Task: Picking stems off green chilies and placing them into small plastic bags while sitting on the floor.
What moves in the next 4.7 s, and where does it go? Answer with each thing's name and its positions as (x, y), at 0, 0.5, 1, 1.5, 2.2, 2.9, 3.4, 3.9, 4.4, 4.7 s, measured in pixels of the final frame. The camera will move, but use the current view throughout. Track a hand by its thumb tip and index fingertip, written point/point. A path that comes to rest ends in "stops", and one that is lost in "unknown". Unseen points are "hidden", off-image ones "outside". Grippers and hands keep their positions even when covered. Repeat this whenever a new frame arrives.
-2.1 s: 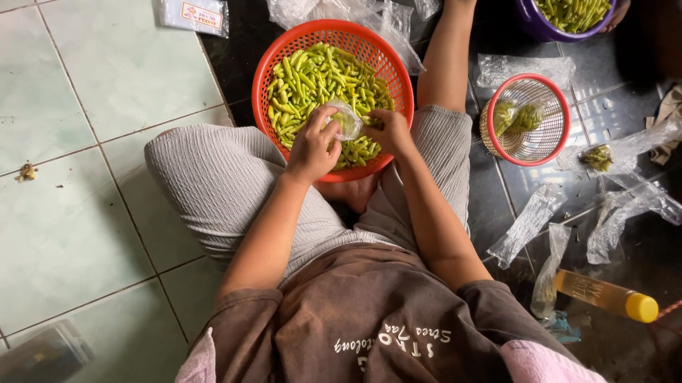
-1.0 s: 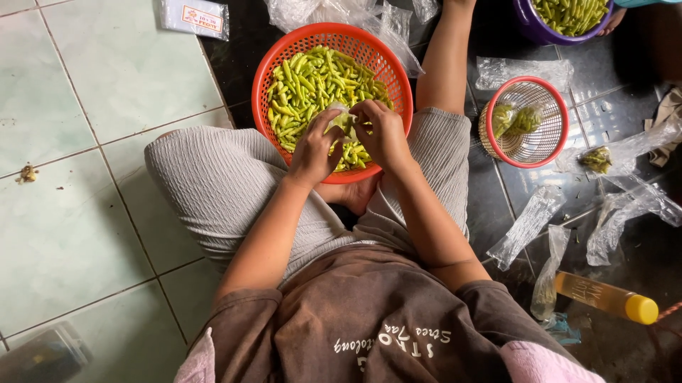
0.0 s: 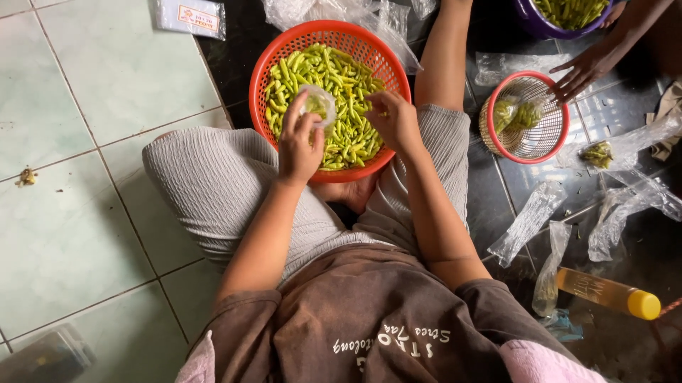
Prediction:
clear plastic bag of green chilies: (317, 107) (302, 112) (338, 120) (338, 123) (342, 124) (346, 131) (350, 153) (341, 178) (331, 172) (342, 155)
small pale green chili: hidden hidden (369, 111) (343, 121) hidden hidden hidden hidden hidden hidden
left hand: (319, 123)/(320, 123) (305, 119)/(301, 119) (336, 138)/(336, 136) (341, 143)/(340, 144) (340, 138)/(338, 136) (345, 138)/(338, 135) (379, 172)/(367, 153) (352, 173)/(350, 191) (340, 166)/(335, 174) (342, 158)/(334, 164)
right hand: (365, 115)/(367, 98) (347, 156)/(349, 146) (364, 122)/(368, 106) (348, 130)/(345, 108) (348, 119)/(356, 106) (348, 140)/(354, 133) (354, 150)/(363, 164) (501, 84)/(490, 95) (395, 141)/(395, 139) (466, 91)/(467, 90)

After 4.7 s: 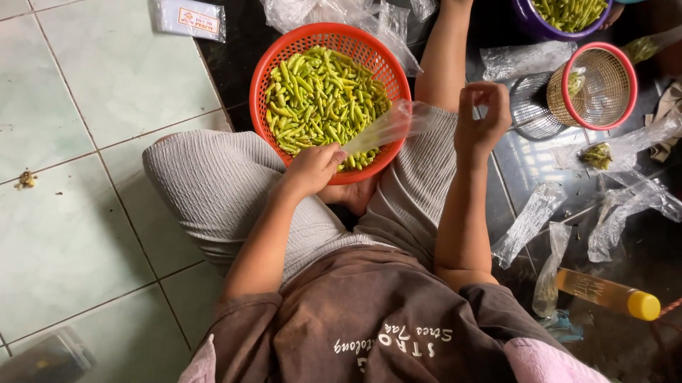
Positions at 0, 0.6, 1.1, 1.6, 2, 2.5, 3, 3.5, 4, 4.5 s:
clear plastic bag of green chilies: (343, 154) (352, 127) (312, 116) (352, 153) (354, 149) (345, 149) (347, 149) (354, 153) (353, 155) (553, 118)
left hand: (343, 157)/(335, 164) (333, 120)/(360, 144) (333, 147)/(324, 155) (333, 144)/(343, 138) (343, 143)/(345, 144) (336, 137)/(341, 136) (329, 138)/(329, 132) (342, 140)/(345, 141) (339, 133)/(338, 136) (327, 131)/(325, 126)
right hand: (468, 88)/(469, 88) (335, 158)/(342, 152) (342, 144)/(350, 145) (345, 133)/(344, 133) (350, 134)/(345, 129) (334, 144)/(339, 131) (338, 140)/(350, 125) (347, 135)/(349, 124) (343, 142)/(343, 143) (566, 118)/(567, 116)

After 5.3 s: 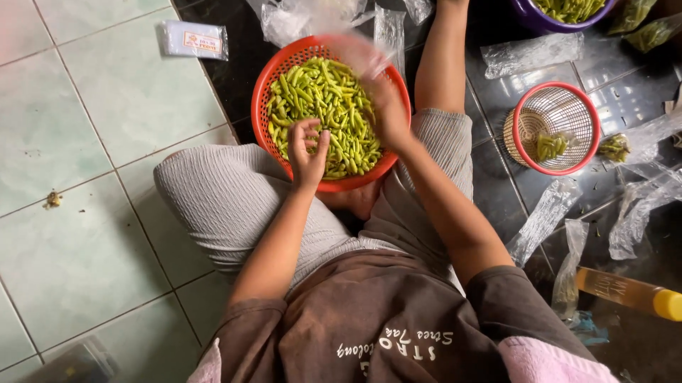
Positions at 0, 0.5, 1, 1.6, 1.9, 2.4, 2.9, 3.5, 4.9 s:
narrow clear plastic bag: (352, 48) (284, 115) (299, 108) (309, 124) (321, 126) (332, 139) (337, 139) (329, 140) (305, 118)
left hand: (326, 129)/(319, 121) (335, 143)/(328, 138) (340, 147)/(340, 152) (341, 148)/(333, 154) (321, 135)/(321, 130) (325, 142)/(323, 137) (330, 143)/(327, 143) (327, 138)/(315, 129) (319, 135)/(312, 136)
right hand: (365, 110)/(362, 80) (331, 164)/(331, 164) (346, 133)/(357, 133) (340, 137)/(337, 125) (330, 147)/(332, 130) (338, 149)/(335, 130) (346, 144)/(345, 127) (346, 142)/(335, 141) (321, 151)/(332, 118)

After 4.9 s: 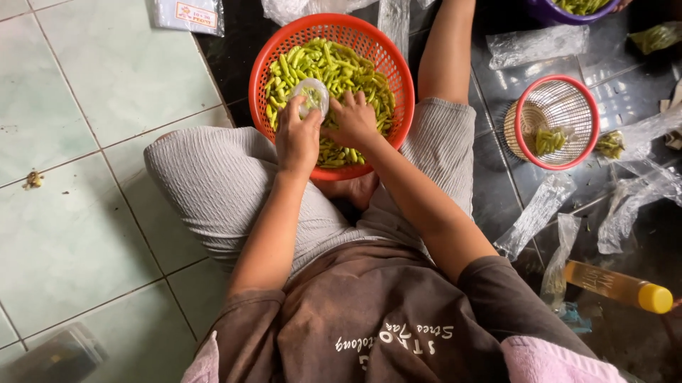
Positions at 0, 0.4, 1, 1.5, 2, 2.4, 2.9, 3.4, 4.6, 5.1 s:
narrow clear plastic bag: (310, 100) (318, 105) (312, 103) (313, 104) (328, 117) (338, 125) (340, 123) (342, 121) (340, 120) (336, 120)
green chili: hidden hidden hidden hidden hidden (374, 113) (347, 122) (346, 123) hidden hidden
left hand: (323, 119)/(315, 119) (316, 128)/(322, 116) (317, 122)/(320, 118) (319, 122)/(321, 119) (329, 134)/(329, 131) (338, 140)/(338, 137) (345, 139)/(344, 138) (345, 140)/(346, 137) (343, 138)/(341, 139) (345, 138)/(343, 144)
right hand: (321, 136)/(334, 102) (328, 139)/(341, 108) (327, 149)/(332, 122) (363, 129)/(357, 111) (346, 155)/(346, 132) (367, 127)/(367, 111) (342, 133)/(341, 112) (354, 123)/(348, 116) (350, 127)/(349, 112) (343, 124)/(335, 108)

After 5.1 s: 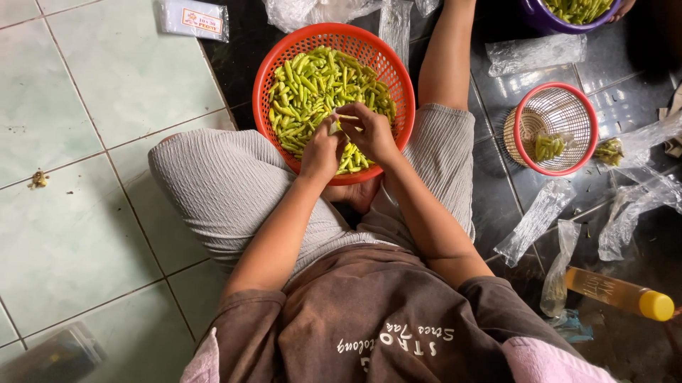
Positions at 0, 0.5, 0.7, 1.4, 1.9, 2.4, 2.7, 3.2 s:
narrow clear plastic bag: (337, 121) (327, 107) (328, 117) stops
slender green chili: (346, 117) (325, 108) (329, 118) hidden hidden hidden hidden hidden
left hand: (345, 139)/(343, 144) (331, 126)/(332, 125) (332, 134)/(332, 134) (340, 137)/(338, 140) (332, 132)/(331, 130) (330, 130)/(329, 130) (330, 132)/(330, 132) (336, 136)/(333, 137)
right hand: (344, 125)/(336, 109) (346, 165)/(334, 138) (349, 150)/(343, 141) (344, 127)/(339, 110) (355, 145)/(343, 121) (355, 153)/(353, 133) (357, 146)/(356, 138) (337, 122)/(336, 106)

